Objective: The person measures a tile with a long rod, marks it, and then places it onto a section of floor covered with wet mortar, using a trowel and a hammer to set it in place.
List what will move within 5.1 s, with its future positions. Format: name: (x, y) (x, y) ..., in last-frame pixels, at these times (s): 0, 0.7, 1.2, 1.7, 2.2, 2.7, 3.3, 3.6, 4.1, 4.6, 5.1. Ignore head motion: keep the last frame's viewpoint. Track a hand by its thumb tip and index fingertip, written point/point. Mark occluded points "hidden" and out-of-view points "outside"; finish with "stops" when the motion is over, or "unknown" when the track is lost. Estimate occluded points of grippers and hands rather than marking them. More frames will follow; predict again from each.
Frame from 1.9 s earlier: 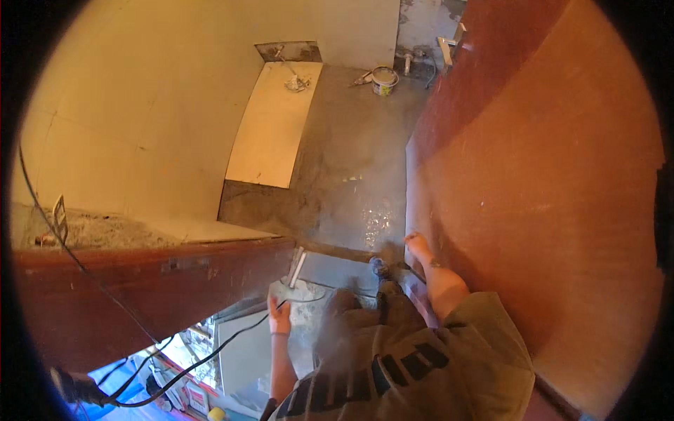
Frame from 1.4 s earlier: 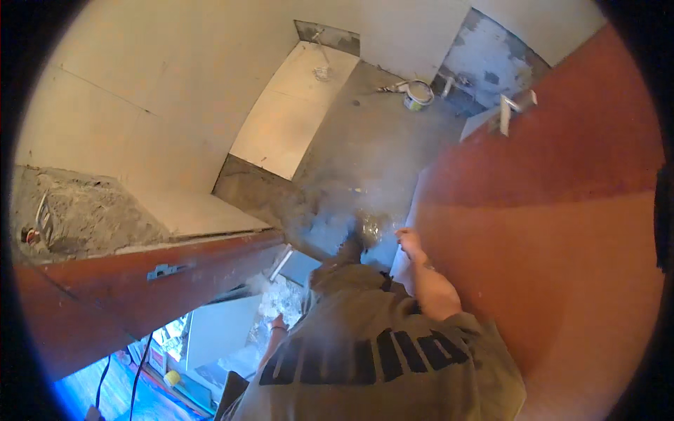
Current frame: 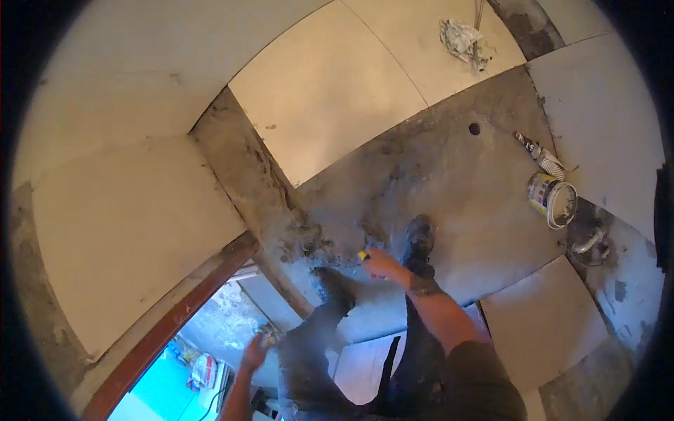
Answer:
trowel with yellow and black handle: (362, 255) (382, 170) (371, 163) (370, 166) (379, 166) (384, 167) (384, 174) (382, 165) (366, 173) (384, 174) (363, 175)
left hand: (269, 342)/(262, 331) (286, 166)/(280, 167) (287, 158)/(281, 160) (287, 161)/(285, 163) (288, 155)/(282, 157) (293, 153)/(279, 145) (311, 157)/(306, 167) (305, 167)/(295, 166) (298, 163)/(295, 169) (316, 160)/(314, 169) (302, 165)/(297, 172)
right hand: (364, 260)/(366, 258) (381, 179)/(386, 181) (371, 171)/(373, 174) (368, 176)/(371, 176) (392, 184)/(394, 176) (503, 288)/(523, 275) (375, 181)/(384, 180) (375, 172)/(383, 175) (357, 176)/(363, 180) (378, 178)/(384, 183) (356, 181)/(361, 183)

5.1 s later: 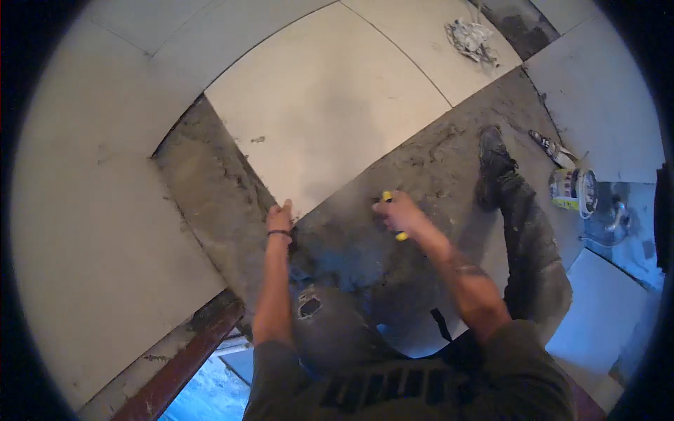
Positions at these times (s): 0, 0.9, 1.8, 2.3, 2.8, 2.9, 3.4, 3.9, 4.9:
trowel with yellow and black handle: (386, 196) (360, 191) (410, 203) (446, 185) (440, 158) (430, 154) (424, 147) stops
left hand: (290, 198)/(284, 208) (268, 199)/(263, 212) (284, 197)/(281, 213) (280, 200)/(274, 213) (289, 209)/(281, 214) (278, 203)/(285, 215) (276, 215)/(272, 233) (277, 216)/(271, 235) (286, 214)/(279, 232)
right hand: (377, 205)/(384, 208) (346, 192)/(353, 202) (404, 214)/(416, 221) (438, 192)/(442, 194) (434, 165)/(437, 167) (421, 160)/(424, 162) (412, 151)/(415, 154) (409, 154)/(416, 159) (414, 153)/(418, 155)

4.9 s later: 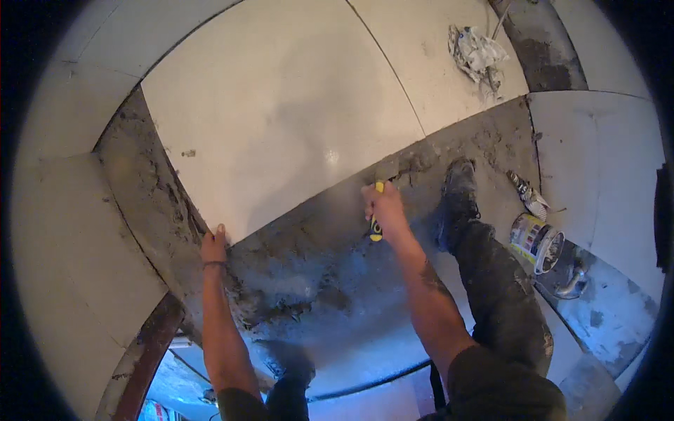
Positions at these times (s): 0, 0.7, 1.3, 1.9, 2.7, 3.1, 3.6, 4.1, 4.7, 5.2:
large cream ceramic tile: (276, 111) (276, 111) (272, 111) (273, 109) (271, 110) (273, 112) (267, 111) (275, 115) (262, 121) (273, 112)
trowel with yellow and black handle: (379, 186) (374, 187) (377, 180) (372, 182) (371, 185) (366, 188) (360, 191) (373, 189) (347, 203) (347, 203)
left hand: (221, 222)/(215, 236) (220, 223)/(217, 240) (217, 210)/(214, 228) (219, 214)/(217, 231) (221, 225)/(215, 240) (219, 226)/(215, 243) (219, 227)/(216, 246) (233, 226)/(230, 243) (232, 252)/(214, 251) (272, 207)/(284, 202)
right hand: (365, 188)/(368, 190) (361, 188)/(366, 190) (361, 183)/(370, 185) (360, 181)/(368, 183) (354, 187)/(360, 187) (357, 190)/(358, 187) (347, 191)/(354, 193) (357, 189)/(364, 193) (341, 219)/(346, 214) (414, 138)/(405, 143)

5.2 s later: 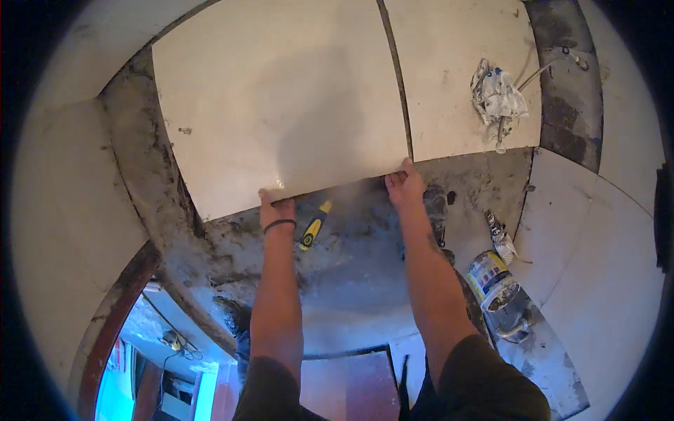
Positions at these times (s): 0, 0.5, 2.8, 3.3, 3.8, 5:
large cream ceramic tile: (282, 100) (288, 91) outside hidden hidden hidden
trowel with yellow and black handle: (326, 206) (326, 206) (297, 222) (353, 244) (409, 103) outside
right hand: (409, 157)/(400, 157) (413, 155)/(404, 152) (294, 221)/(308, 200) (346, 266)/(359, 251) (442, 142)/(437, 74) (319, 5)/outside

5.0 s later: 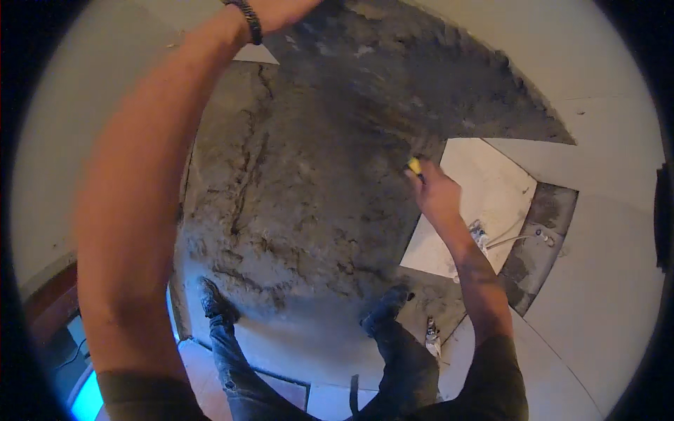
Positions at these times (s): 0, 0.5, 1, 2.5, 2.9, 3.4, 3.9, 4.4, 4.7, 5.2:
large cream ceramic tile: (395, 74) (382, 61) (406, 60) (364, 162) (332, 172) (298, 236) (205, 383) outside (172, 410) (198, 410)
trowel with yellow and black handle: (414, 165) (401, 110) (494, 189) (347, 301) stops
left hand: outside outside outside (270, 161)/(279, 135) (217, 136)/(202, 138) (191, 208)/(194, 215) (232, 370)/(238, 370) (202, 412)/(217, 415) outside outside
right hand: (410, 170)/(421, 164) (404, 120)/(414, 105) (485, 203)/(494, 182) (494, 221)/(481, 227) (465, 237)/(456, 242) (489, 279)/(478, 283) (433, 358)/(453, 357) outside (119, 358)/(135, 356) (150, 364)/(149, 354)

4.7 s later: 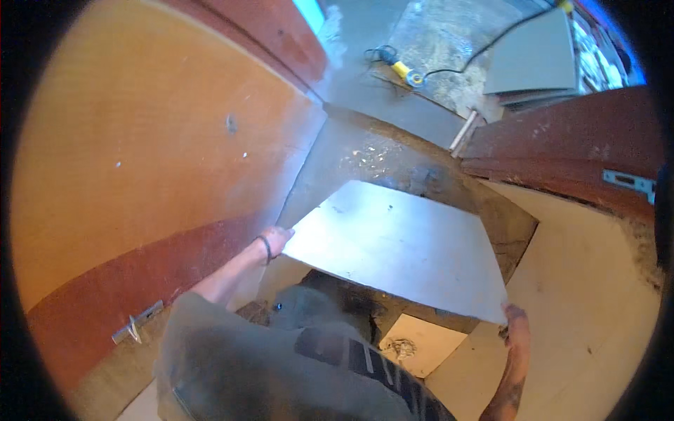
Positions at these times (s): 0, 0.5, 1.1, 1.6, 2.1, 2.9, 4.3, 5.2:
large cream ceramic tile: (405, 242) (317, 192) (289, 184) (278, 169) (304, 179) stops
left hand: (292, 229)/(286, 241) (266, 273)/(270, 280) (264, 267)/(265, 269) (238, 256)/(243, 252) (264, 226)/(264, 238) (372, 178)/(385, 159) (409, 298)/(430, 293) (395, 280)/(402, 261)
right hand: (506, 298)/(501, 304) (389, 148)/(401, 152) (331, 120)/(332, 120) (295, 110)/(302, 113) (449, 329)/(452, 327) (316, 360)/(318, 360) (355, 351)/(355, 350) (399, 287)/(393, 283)

